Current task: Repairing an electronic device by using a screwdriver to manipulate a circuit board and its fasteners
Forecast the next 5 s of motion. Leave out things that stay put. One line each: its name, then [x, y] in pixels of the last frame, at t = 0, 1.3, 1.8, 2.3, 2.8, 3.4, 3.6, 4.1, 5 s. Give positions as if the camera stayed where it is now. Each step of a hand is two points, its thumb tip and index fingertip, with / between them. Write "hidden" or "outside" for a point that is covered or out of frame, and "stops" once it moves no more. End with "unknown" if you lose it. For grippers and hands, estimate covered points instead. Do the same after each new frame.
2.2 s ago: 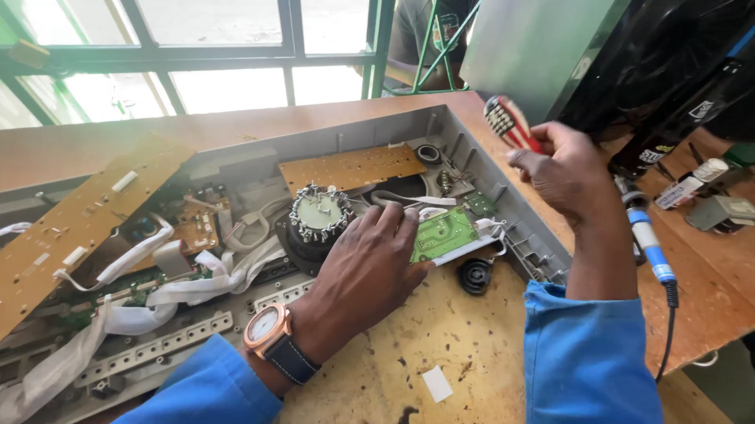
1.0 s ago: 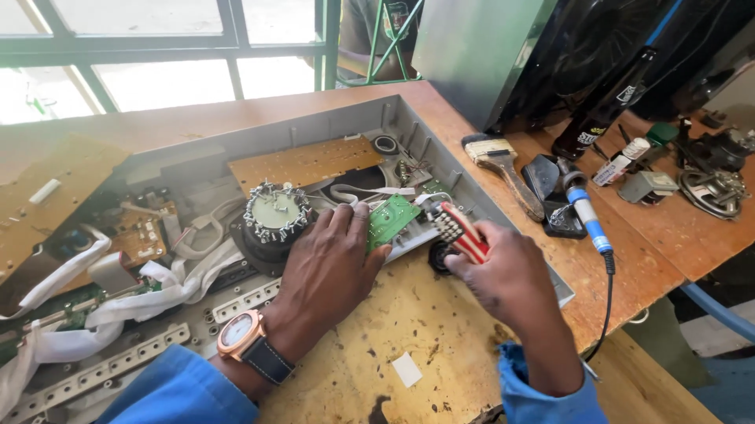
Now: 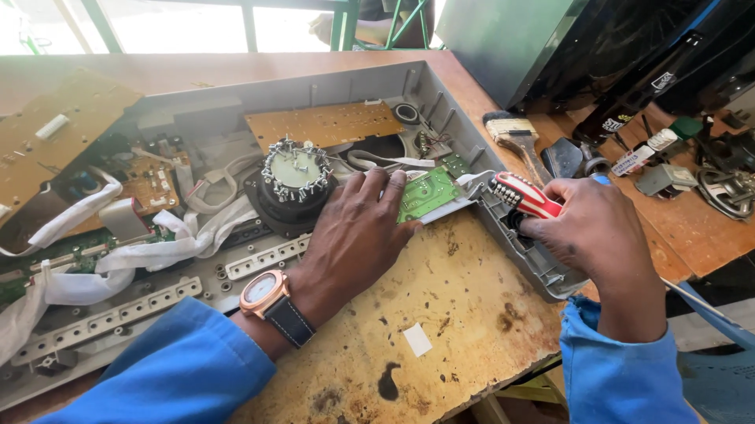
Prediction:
red and white flag-patterned screwdriver: [543, 207] [526, 180] [464, 168] [473, 161] [478, 160] [473, 174] [476, 173] [466, 152] [462, 167]
small green circuit board: [425, 194] [424, 187] [417, 195] [422, 191] [421, 185] [420, 193] [423, 193] [424, 191] [410, 181]
left hand: [419, 227]/[403, 169] [394, 207]/[394, 211] [379, 233]/[383, 221] [361, 234]/[382, 226] [367, 223]/[388, 219] [366, 226]/[389, 229] [380, 229]/[394, 222] [381, 225]/[396, 219] [380, 223]/[396, 208]
right hand: [529, 227]/[537, 220] [494, 185]/[516, 205] [438, 186]/[448, 192] [448, 176]/[449, 177] [456, 174]/[456, 171] [458, 191]/[461, 178] [458, 193]/[462, 181] [457, 174]/[456, 160] [442, 171]/[453, 151]

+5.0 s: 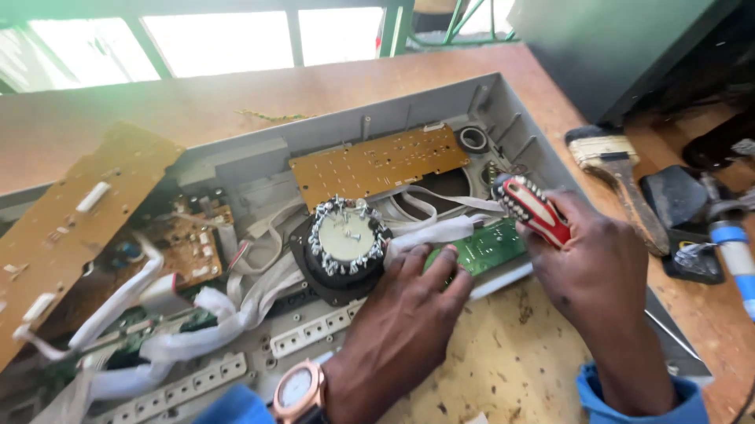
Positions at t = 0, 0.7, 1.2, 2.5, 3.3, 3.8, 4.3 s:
red and white flag-patterned screwdriver: [547, 224] [611, 138] [648, 191] [701, 183] [696, 165] [686, 163] [690, 165]
small green circuit board: [484, 250] [501, 313] [517, 369] stops
left hand: [445, 299]/[464, 278] [460, 362]/[471, 322] [375, 285]/[389, 300] [459, 348]/[463, 326] [468, 346]/[467, 309] [466, 346]/[464, 312] [462, 344]/[467, 314]
right hand: [521, 227]/[536, 200] [536, 85]/[531, 112] [746, 100]/[648, 100] outside/[739, 90] outside/[709, 124] outside/[698, 126] outside/[698, 122]

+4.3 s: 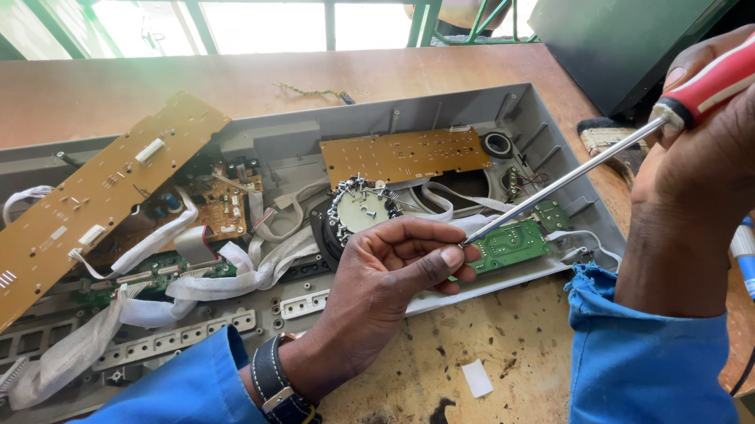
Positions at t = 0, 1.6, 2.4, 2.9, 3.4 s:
red and white flag-patterned screwdriver: [675, 111] [661, 110] [640, 115] [629, 118] [627, 114]
small metal screw: [460, 246] [542, 221] [537, 221] stops
left hand: [457, 255]/[464, 237] [553, 310]/[533, 252] [536, 317]/[533, 242] stops
right hand: outside/[685, 79] outside/[731, 8] unknown

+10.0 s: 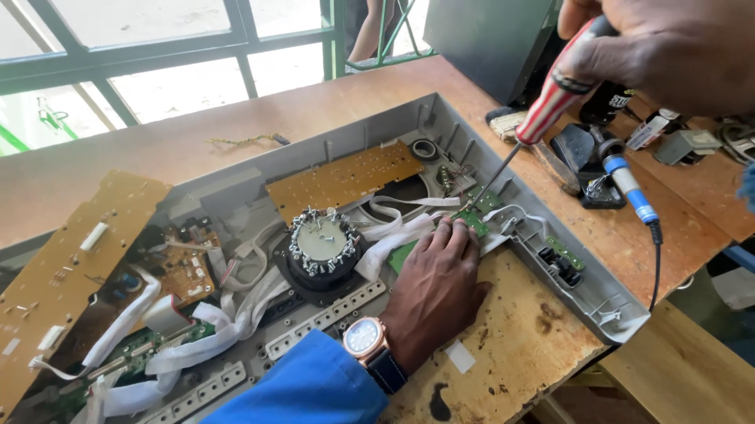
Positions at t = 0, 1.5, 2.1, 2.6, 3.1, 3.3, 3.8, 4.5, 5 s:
red and white flag-patterned screwdriver: [533, 127] [540, 130] [538, 111] [553, 99] [526, 106] [521, 106] [518, 111] [514, 106] [508, 110]
left hand: [490, 289]/[473, 227] [476, 268]/[465, 234] [480, 276]/[466, 232] [492, 344]/[485, 252] [320, 286]/[320, 246] [313, 277]/[316, 261] [325, 250]/[301, 266] [342, 232]/[333, 235] [381, 240]/[358, 236]
right hand: [561, 62]/[585, 46] [571, 66]/[584, 38] [547, 36]/[590, 17] [611, 61]/[593, 80] [552, 67]/[544, 73] [544, 54]/[539, 70] [548, 53]/[537, 75] [565, 27]/[545, 55] [563, 24]/[545, 47]

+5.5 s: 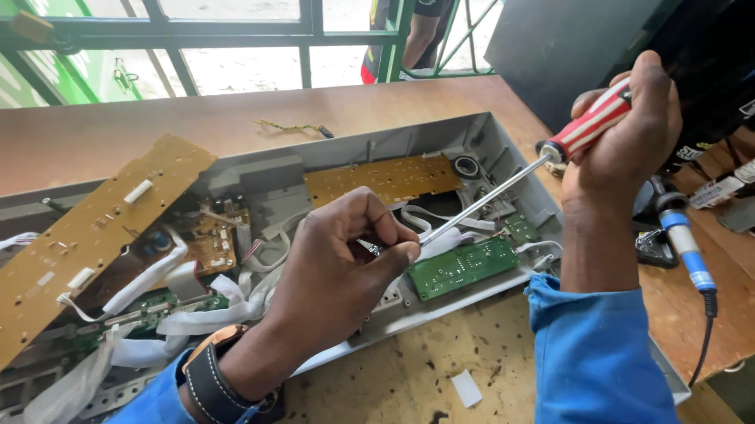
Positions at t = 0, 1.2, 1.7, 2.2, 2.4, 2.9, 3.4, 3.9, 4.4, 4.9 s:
red and white flag-patterned screwdriver: [563, 146] [571, 139] [605, 146] [576, 181] [547, 186] [522, 192] [515, 194] [509, 197] [484, 220] [490, 220]
small green circuit board: [462, 267] [462, 267] [462, 267] [462, 267] [467, 267] [467, 268] [467, 266] [465, 267] [474, 265] [485, 264]
small metal screw: [419, 246] [394, 212] [411, 231] [442, 285] [434, 286] [425, 292] [423, 292] [419, 292] hidden hidden
left hand: [415, 248]/[387, 252] [396, 219]/[364, 230] [431, 248]/[395, 222] [397, 289]/[431, 251] [395, 315]/[428, 249] [393, 321]/[403, 298] [391, 321]/[401, 297] [389, 316]/[397, 302] [467, 287]/[451, 272] [418, 297]/[464, 268]
right hand: [648, 65]/[621, 85] [678, 64]/[644, 98] [712, 85]/[674, 97] [685, 96]/[627, 98] [648, 67]/[612, 86] [611, 67]/[581, 97] [606, 71]/[574, 97] [595, 77]/[571, 98] [501, 120]/[550, 88] [570, 156]/[517, 87]

